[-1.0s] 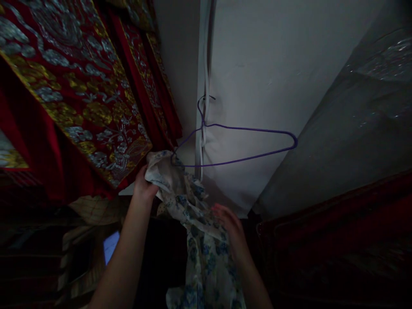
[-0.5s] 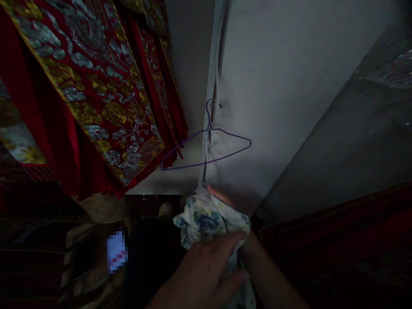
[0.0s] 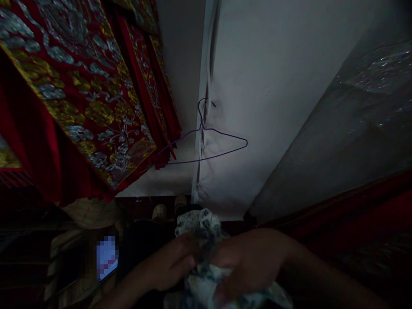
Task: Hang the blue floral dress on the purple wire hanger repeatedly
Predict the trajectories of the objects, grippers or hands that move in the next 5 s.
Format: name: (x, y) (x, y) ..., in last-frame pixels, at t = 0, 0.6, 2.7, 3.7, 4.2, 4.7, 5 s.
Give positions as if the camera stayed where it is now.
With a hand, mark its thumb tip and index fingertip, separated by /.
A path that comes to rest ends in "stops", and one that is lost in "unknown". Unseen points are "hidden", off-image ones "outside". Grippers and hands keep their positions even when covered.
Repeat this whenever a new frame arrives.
blue floral dress: (205, 253) (196, 221) (208, 200) (197, 246) (188, 257) (203, 204) (204, 227)
purple wire hanger: (205, 142) (205, 142) (208, 133) (159, 178) (178, 204) (207, 132) (212, 146)
right hand: (215, 303)/(228, 299) (219, 166)/(213, 166) (247, 161)/(228, 168) (246, 224)/(221, 217) unknown

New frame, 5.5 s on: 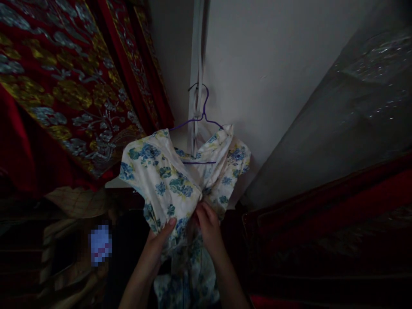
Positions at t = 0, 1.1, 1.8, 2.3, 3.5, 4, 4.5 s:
blue floral dress: (187, 206) (187, 199) (204, 206) (192, 207) (189, 258) (189, 251) (193, 234)
left hand: (173, 217)/(170, 207) (187, 217)/(190, 213) (203, 190)/(203, 179) (135, 126)/(142, 127) (190, 215)/(197, 219) (173, 185)/(198, 195) (167, 207)/(162, 211)
right hand: (196, 204)/(194, 213) (186, 215)/(191, 223) (214, 143)/(216, 152) (196, 176)/(202, 186) unknown

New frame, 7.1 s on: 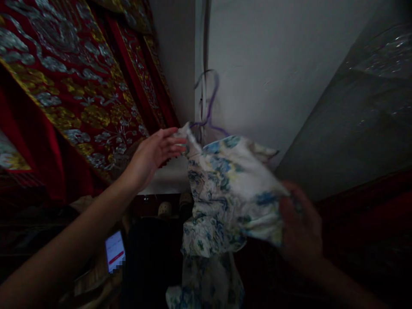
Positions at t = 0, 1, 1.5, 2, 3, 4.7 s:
blue floral dress: (219, 202) (198, 210) (205, 216) (208, 225) (206, 213) (200, 221)
purple wire hanger: (209, 125) (185, 125) (209, 142) (218, 145) stops
left hand: (166, 130)/(177, 132) (162, 172)/(160, 156) (204, 208)/(206, 199) (196, 219)/(201, 216) (198, 223)/(198, 216) (143, 178)/(144, 182)
right hand: (273, 194)/(260, 190) (248, 114)/(248, 123) (274, 145)/(268, 147) (225, 212)/(223, 216) (199, 216)/(200, 222) (210, 196)/(209, 204)

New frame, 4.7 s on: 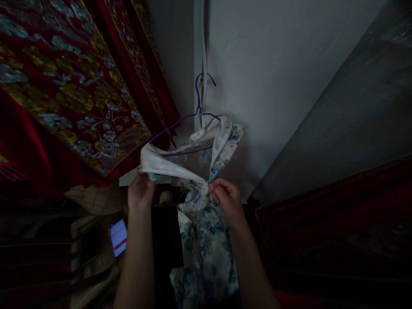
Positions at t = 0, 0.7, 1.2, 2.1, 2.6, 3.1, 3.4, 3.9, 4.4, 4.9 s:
blue floral dress: (203, 210) (208, 235) (206, 246) (196, 213) (210, 220) (207, 211) (204, 212) (204, 210) (199, 214) (210, 205)
purple wire hanger: (194, 129) (194, 129) (194, 129) (194, 129) (194, 129) (194, 129) (194, 129) (194, 129) (214, 137) (208, 130)
left hand: (142, 168)/(142, 173) (206, 208)/(210, 212) (206, 197)/(212, 190) (159, 190)/(161, 181) (191, 226)/(182, 226) (170, 182)/(160, 187) (165, 173)/(158, 180) (149, 171)/(155, 166) (169, 134)/(175, 133) (172, 139)/(172, 137)
right hand: (212, 186)/(212, 194) (217, 190)/(213, 183) (213, 195)/(198, 198) (217, 148)/(213, 149) (247, 154)/(249, 154) (246, 156)/(250, 155) (248, 159)/(252, 157) (246, 160)/(250, 158) (228, 169)/(234, 168) (272, 160)/(286, 122)

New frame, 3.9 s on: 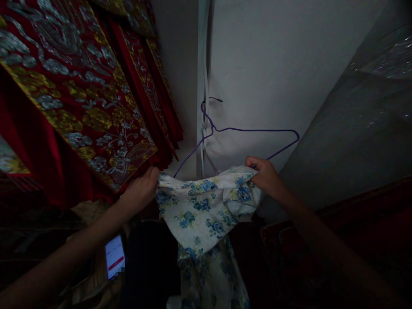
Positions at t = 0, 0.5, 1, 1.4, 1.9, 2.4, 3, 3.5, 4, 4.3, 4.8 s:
blue floral dress: (206, 227) (201, 231) (211, 223) (208, 216) (212, 210) (217, 205) (214, 183) (174, 242) (198, 216) (203, 194) (202, 215)
purple wire hanger: (222, 148) (216, 153) (210, 146) (210, 144) (203, 139) (208, 134) (193, 120) (151, 195) (226, 153) (212, 127) (208, 147)
left hand: (152, 184)/(158, 179) (174, 149)/(179, 148) (176, 154)/(176, 152) (171, 154)/(173, 153) (163, 155)/(165, 153) (163, 163)/(161, 170) (177, 136)/(178, 139) (197, 158)/(193, 169) (171, 183)/(181, 185) (175, 177)/(177, 174) (172, 211)/(171, 204)
right hand: (247, 176)/(251, 174) (230, 185)/(236, 184) (272, 177)/(283, 141) (268, 163)/(265, 146) unknown

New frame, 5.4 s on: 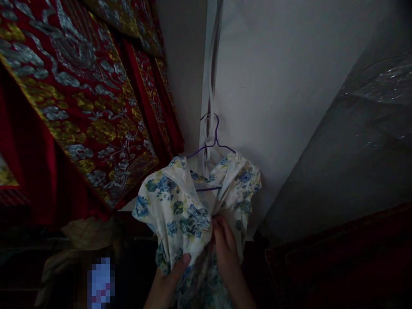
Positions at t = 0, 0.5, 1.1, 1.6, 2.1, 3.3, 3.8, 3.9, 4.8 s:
blue floral dress: (196, 232) (197, 233) (211, 220) (218, 230) (217, 229) (203, 241) (209, 305) (205, 290) (202, 252)
left hand: (184, 251)/(178, 237) (176, 246)/(162, 237) (210, 251)/(214, 259) (206, 219)/(208, 211) (216, 176)/(219, 179) (160, 227)/(163, 228) (217, 267)/(224, 268) (204, 248)/(210, 243) (158, 227)/(166, 223)
right hand: (214, 221)/(206, 227) (216, 235)/(216, 252) (221, 214)/(217, 227) (218, 182)/(214, 193) (220, 183)/(217, 193) (203, 257)/(206, 275) (222, 237)/(196, 244) (208, 246)/(193, 246) (223, 168)/(216, 168)

